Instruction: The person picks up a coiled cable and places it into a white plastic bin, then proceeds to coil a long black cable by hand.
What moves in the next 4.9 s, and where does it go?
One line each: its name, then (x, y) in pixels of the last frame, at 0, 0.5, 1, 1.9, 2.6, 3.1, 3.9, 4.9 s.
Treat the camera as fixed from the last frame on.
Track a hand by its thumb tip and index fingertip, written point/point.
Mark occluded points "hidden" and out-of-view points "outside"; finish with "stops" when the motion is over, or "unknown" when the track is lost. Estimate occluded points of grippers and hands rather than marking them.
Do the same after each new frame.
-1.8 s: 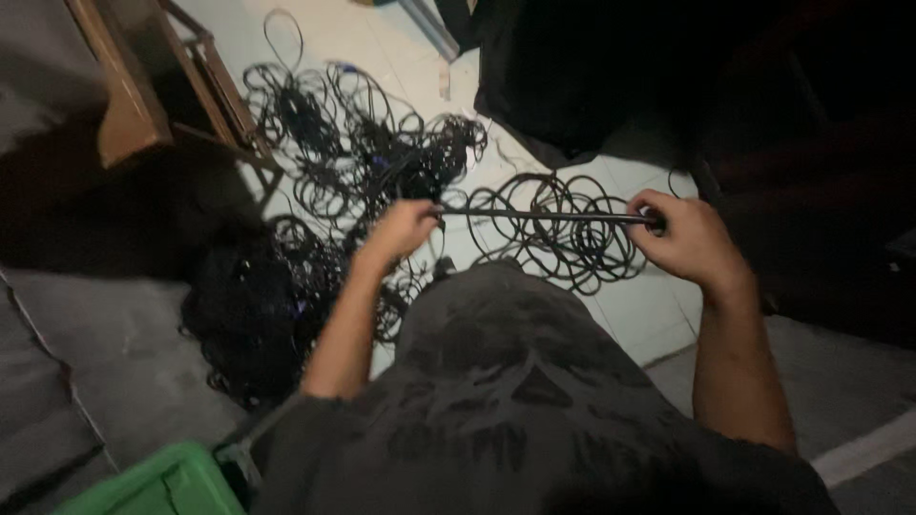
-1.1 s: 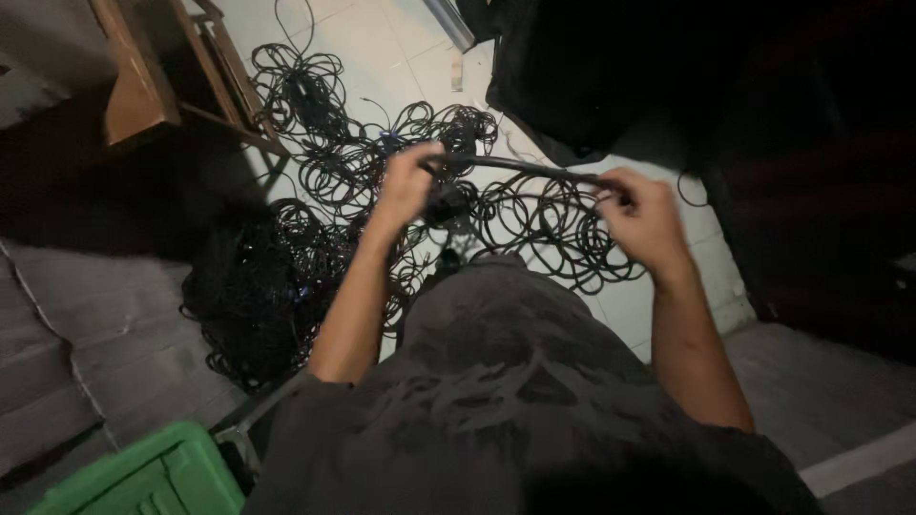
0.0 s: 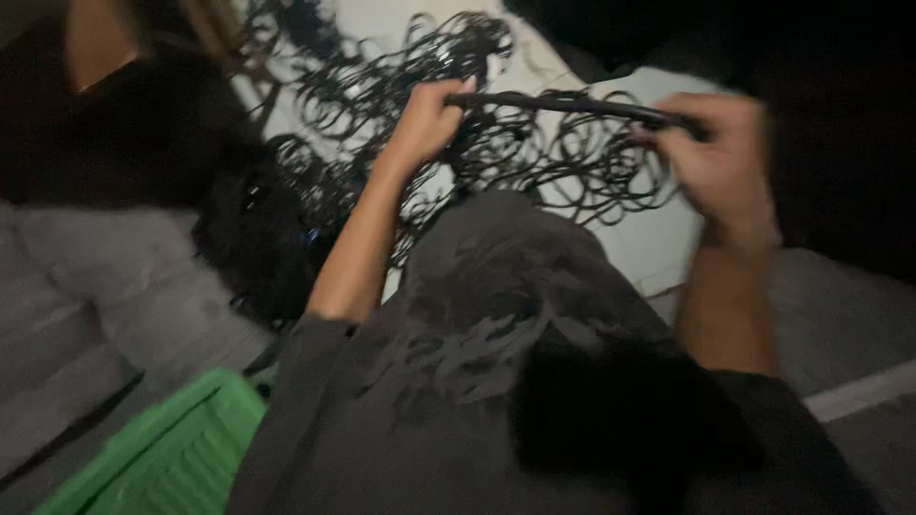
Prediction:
long black cable with blue connector: (558, 104) (530, 119) (466, 108) (538, 137) (561, 162) (639, 251) (608, 368) (671, 341)
left hand: (469, 100)/(474, 101) (438, 83)/(430, 116) (418, 69)/(423, 80) (389, 96)/(400, 92) (556, 219)/(540, 249) (637, 277)/(634, 333) (608, 391)/(617, 409) (639, 317)/(624, 302)
right hand: (660, 132)/(641, 132) (600, 142)/(585, 124) (494, 125)/(498, 115) (608, 72)/(614, 61) (622, 127)/(610, 125) (641, 213)/(635, 216) (615, 346)/(602, 333) (718, 391)/(694, 373)

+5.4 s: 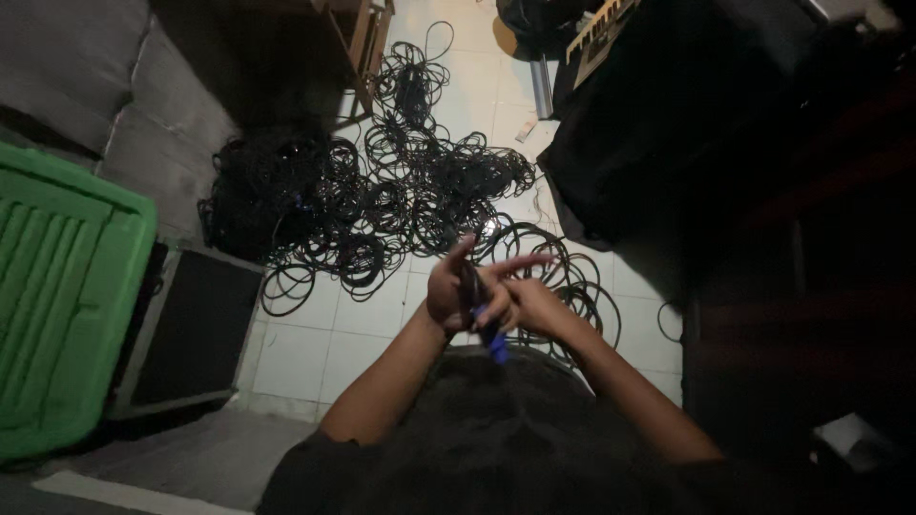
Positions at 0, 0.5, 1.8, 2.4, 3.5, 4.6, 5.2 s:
long black cable with blue connector: (484, 303) (468, 290) (481, 273) (478, 298) (467, 245) (404, 188) (385, 221)
left hand: (469, 234)/(540, 257) (516, 290)/(513, 302) (485, 232)/(524, 266) (532, 332)/(537, 335) (498, 192)/(509, 180) (415, 116)/(444, 106) (432, 238)/(442, 260)
right hand: (496, 297)/(494, 295) (508, 335)/(495, 309) (497, 291)/(494, 278) (528, 280)/(520, 256) (520, 310)/(508, 303) (432, 255)/(432, 250) (426, 175)/(415, 152)

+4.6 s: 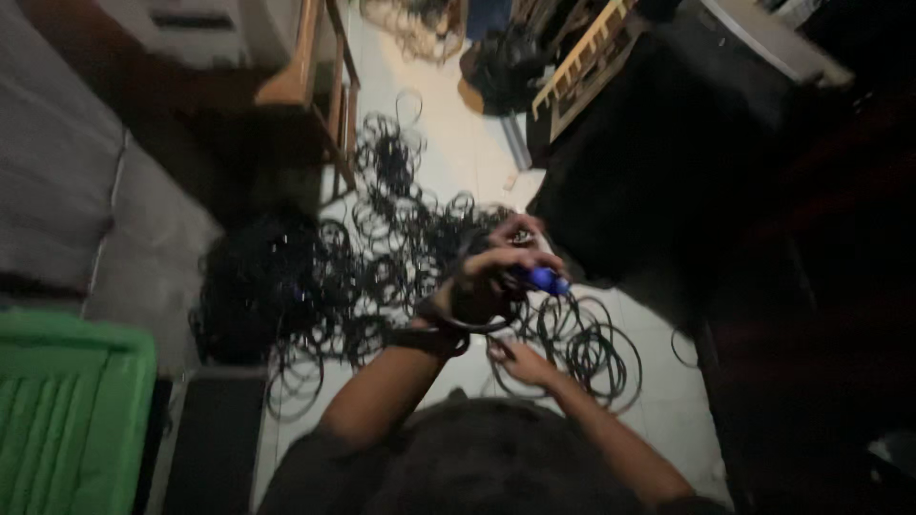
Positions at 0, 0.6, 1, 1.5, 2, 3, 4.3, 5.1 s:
long black cable with blue connector: (472, 303) (466, 346) (446, 271) (472, 328) (431, 278) (565, 338) (595, 338) (608, 353)
left hand: (512, 257)/(532, 238) (531, 363)/(536, 377) (476, 225)/(497, 230) (536, 332)/(543, 343) (479, 243)/(466, 238) (629, 319)/(618, 314) (739, 337)/(742, 351) (743, 351)/(743, 367)
right hand: (494, 354)/(489, 346) (495, 288)/(478, 266) (478, 337)/(475, 326) (502, 278)/(498, 259) (503, 342)/(495, 331) (619, 309)/(604, 288) (599, 276)/(588, 256) (597, 279)/(587, 267)

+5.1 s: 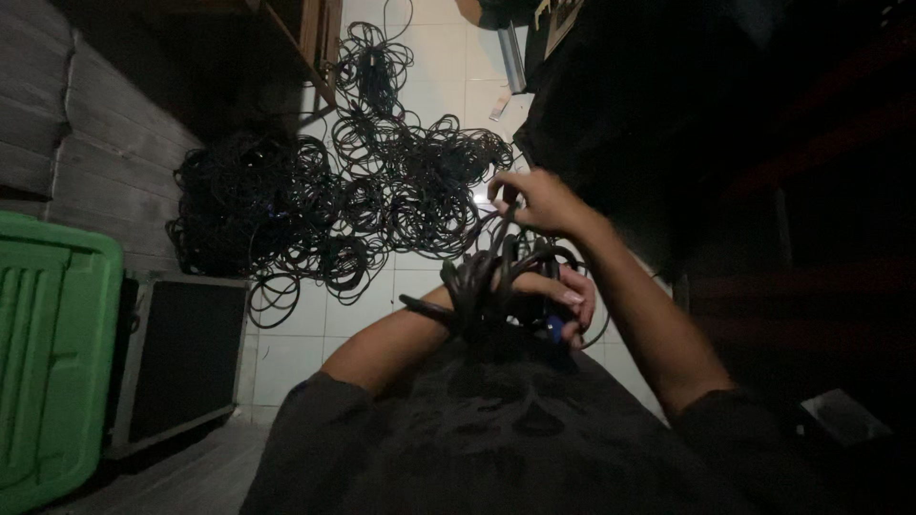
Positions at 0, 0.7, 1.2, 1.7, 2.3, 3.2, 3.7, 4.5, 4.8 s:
long black cable with blue connector: (479, 290) (468, 291) (426, 215) (480, 292) (460, 265) (400, 225) (463, 284) (454, 282) (469, 296)
left hand: (578, 296)/(585, 313) (551, 269)/(544, 288) (464, 142)/(488, 149) (558, 277)/(575, 278) (512, 247)/(517, 221) (442, 152)/(460, 142) (544, 264)/(555, 288) (520, 262)/(516, 270) (553, 299)/(562, 311)
right hand: (503, 215)/(495, 201) (524, 227)/(507, 207) (512, 310)/(503, 296) (507, 246)/(499, 231) (539, 281)/(516, 269) (501, 297)/(497, 288) (492, 218)/(479, 198) (478, 237)/(470, 219) (465, 240)/(458, 238)

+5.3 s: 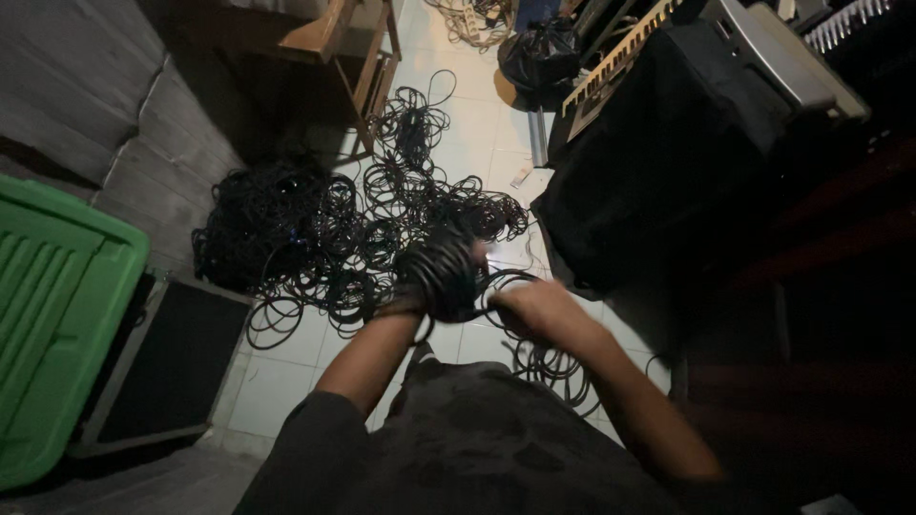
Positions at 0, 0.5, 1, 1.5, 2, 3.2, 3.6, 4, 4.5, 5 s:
long black cable with blue connector: (437, 278) (444, 233) (458, 279) (445, 257) (471, 288) (458, 294) (465, 305) (466, 300) (454, 268) (454, 287)
left hand: (484, 234)/(474, 235) (513, 193)/(513, 172) (520, 258)/(521, 251) (515, 183)/(531, 213) (527, 274)/(518, 289) (515, 269)/(514, 273) (540, 301)/(554, 315) (560, 307)/(577, 315) (520, 204)/(552, 204) (534, 295)/(538, 293)
right hand: (509, 314)/(498, 301) (488, 294)/(488, 288) (527, 272)/(521, 258) (495, 334)/(493, 328) (519, 277)/(512, 262) (509, 295)/(496, 283) (502, 248)/(500, 232) (544, 177)/(546, 171) (511, 273)/(526, 231) (539, 246)/(540, 243)

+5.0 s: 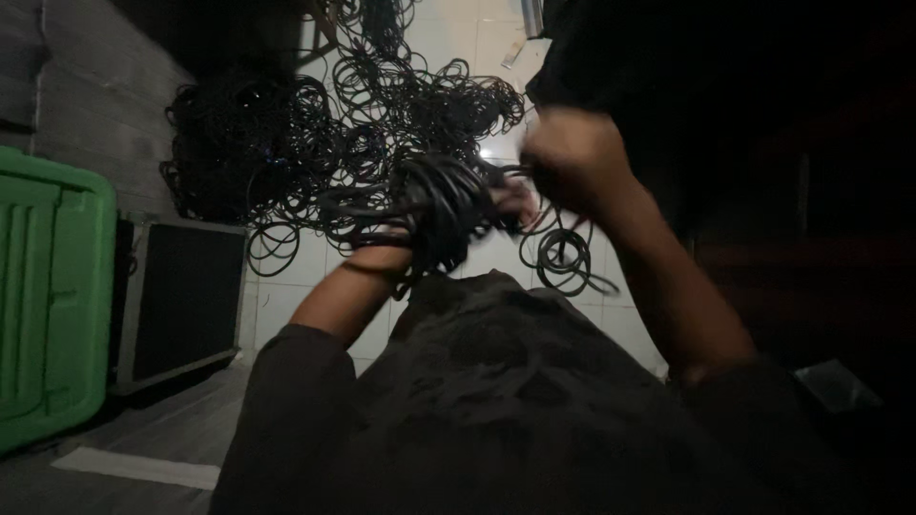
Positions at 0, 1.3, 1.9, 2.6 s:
long black cable with blue connector: (437, 212) (387, 172) (384, 202) (340, 137)
left hand: (528, 210)/(532, 206) (453, 110)/(460, 106) (438, 225)/(447, 239) (391, 110)/(405, 114)
right hand: (530, 153)/(530, 150) (493, 266)/(491, 257) (458, 76)/(461, 67) (393, 161)/(385, 145)

